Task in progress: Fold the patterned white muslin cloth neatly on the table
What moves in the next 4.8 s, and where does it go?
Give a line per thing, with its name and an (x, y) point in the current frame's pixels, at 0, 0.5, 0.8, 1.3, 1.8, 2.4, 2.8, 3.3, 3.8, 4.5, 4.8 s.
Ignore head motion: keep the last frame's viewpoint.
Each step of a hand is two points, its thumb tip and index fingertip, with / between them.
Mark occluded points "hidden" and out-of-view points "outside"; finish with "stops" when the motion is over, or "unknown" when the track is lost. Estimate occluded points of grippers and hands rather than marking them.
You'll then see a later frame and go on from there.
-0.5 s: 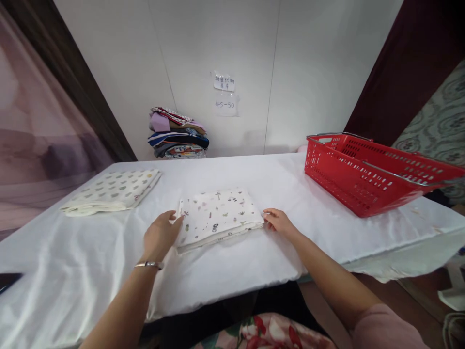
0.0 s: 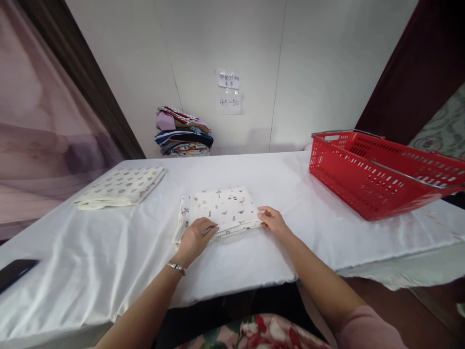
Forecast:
left hand: (217, 227)/(217, 229) (218, 230)/(221, 225) (195, 236)/(205, 226) (181, 244)/(189, 238) (181, 247)/(190, 240) (193, 245)/(194, 240) (208, 236)/(209, 230) (209, 242)/(212, 235) (185, 249)/(190, 247) (192, 222)/(191, 217) (193, 223)/(192, 215)
right hand: (258, 214)/(257, 210) (255, 223)/(250, 216) (256, 222)/(250, 218) (254, 221)/(248, 220) (257, 222)/(249, 221) (256, 222)/(250, 221) (244, 222)/(237, 221) (242, 232)/(236, 226) (245, 234)/(236, 226) (232, 244)/(221, 232) (238, 229)/(232, 222)

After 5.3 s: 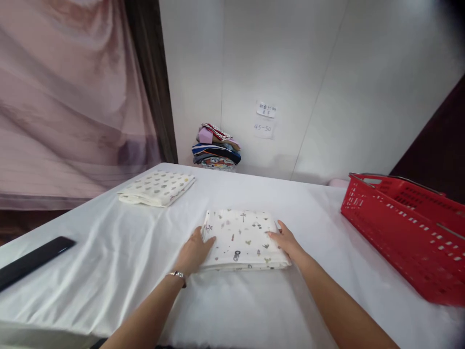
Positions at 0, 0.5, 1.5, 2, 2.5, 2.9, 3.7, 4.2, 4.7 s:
white muslin cloth with small colorful prints: (240, 238) (243, 225) (245, 227) (243, 228) (242, 226) (243, 227) (242, 231) stops
left hand: (213, 236)/(201, 228) (218, 227)/(208, 217) (238, 246)/(239, 240) (248, 246)/(251, 242) (247, 248)/(252, 246) (248, 248)/(252, 245) (206, 253)/(210, 246) (203, 253)/(209, 248) (210, 259)/(214, 250)
right hand: (270, 233)/(279, 221) (270, 224)/(275, 213) (290, 241)/(288, 241) (283, 248)/(277, 240) (285, 247)/(276, 244) (273, 257)/(265, 242) (255, 250)/(248, 247) (254, 249)/(247, 247) (252, 256)/(245, 249)

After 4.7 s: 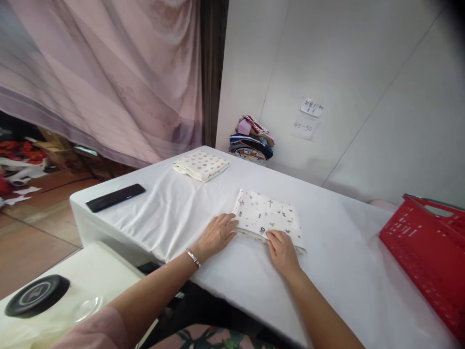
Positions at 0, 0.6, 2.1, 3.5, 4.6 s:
left hand: (234, 231)/(238, 225) (251, 226)/(251, 217) (253, 219)/(250, 207) unknown
right hand: (271, 241)/(264, 234) (281, 253)/(275, 239) (279, 215)/(284, 209) (297, 232)/(304, 227) (304, 252)/(294, 235)

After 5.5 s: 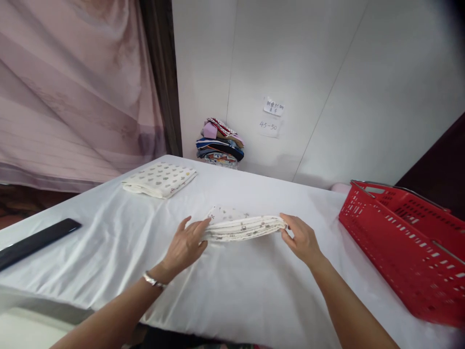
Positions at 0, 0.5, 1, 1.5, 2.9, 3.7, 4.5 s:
white muslin cloth with small colorful prints: (243, 225) (246, 255) (249, 240) (247, 240) (249, 244) (245, 240) (248, 237)
left hand: (203, 239)/(211, 220) (220, 219)/(215, 212) (228, 207)/(223, 201) (229, 205)/(225, 205) (227, 205)/(226, 205) (228, 205)/(226, 207) (216, 237)/(214, 236)
right hand: (285, 229)/(280, 215) (281, 224)/(280, 220) (279, 218)/(280, 215) (274, 216)/(274, 216) (269, 218)/(268, 219) (247, 223)/(245, 212) (227, 222)/(229, 210)

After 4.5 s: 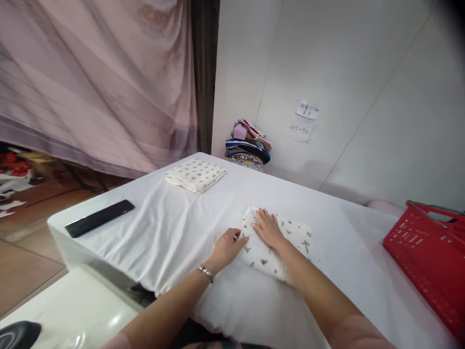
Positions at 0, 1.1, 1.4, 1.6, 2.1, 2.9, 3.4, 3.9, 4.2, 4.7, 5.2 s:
left hand: (245, 238)/(242, 236) (246, 220)/(246, 224) (246, 219)/(246, 223) (245, 219)/(247, 222) (245, 217)/(247, 221) (243, 247)/(238, 244) (241, 243)/(239, 247) (248, 234)/(242, 235) (247, 232)/(242, 238) (246, 236)/(241, 239) (241, 252)/(235, 252)
right hand: (254, 224)/(256, 213) (251, 216)/(252, 207) (250, 217)/(250, 208) (247, 217)/(247, 210) (250, 231)/(252, 220) (249, 236)/(247, 227) (249, 243)/(245, 234) (288, 264)/(279, 251) (325, 271)/(324, 259) (317, 276)/(316, 263) (317, 277)/(317, 266)

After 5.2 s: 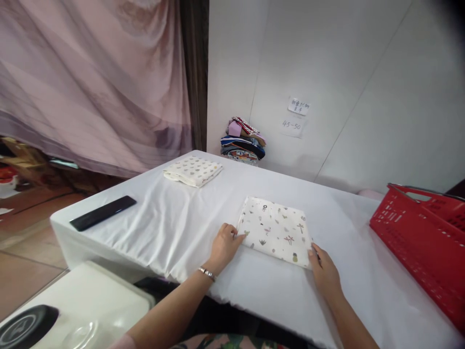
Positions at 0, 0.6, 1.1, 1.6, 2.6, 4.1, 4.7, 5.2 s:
left hand: (242, 235)/(237, 236) (238, 232)/(234, 238) (246, 222)/(241, 225) (245, 217)/(240, 221) (243, 210)/(242, 214) (243, 211)/(243, 215) (245, 210)/(244, 214) (238, 218)/(237, 223)
right hand: (311, 252)/(311, 245) (311, 252)/(311, 244) (311, 252)/(311, 245) (310, 252)/(309, 246) (289, 231)/(288, 222) (250, 199)/(249, 193) (249, 206)/(250, 198) (248, 208)/(249, 201)

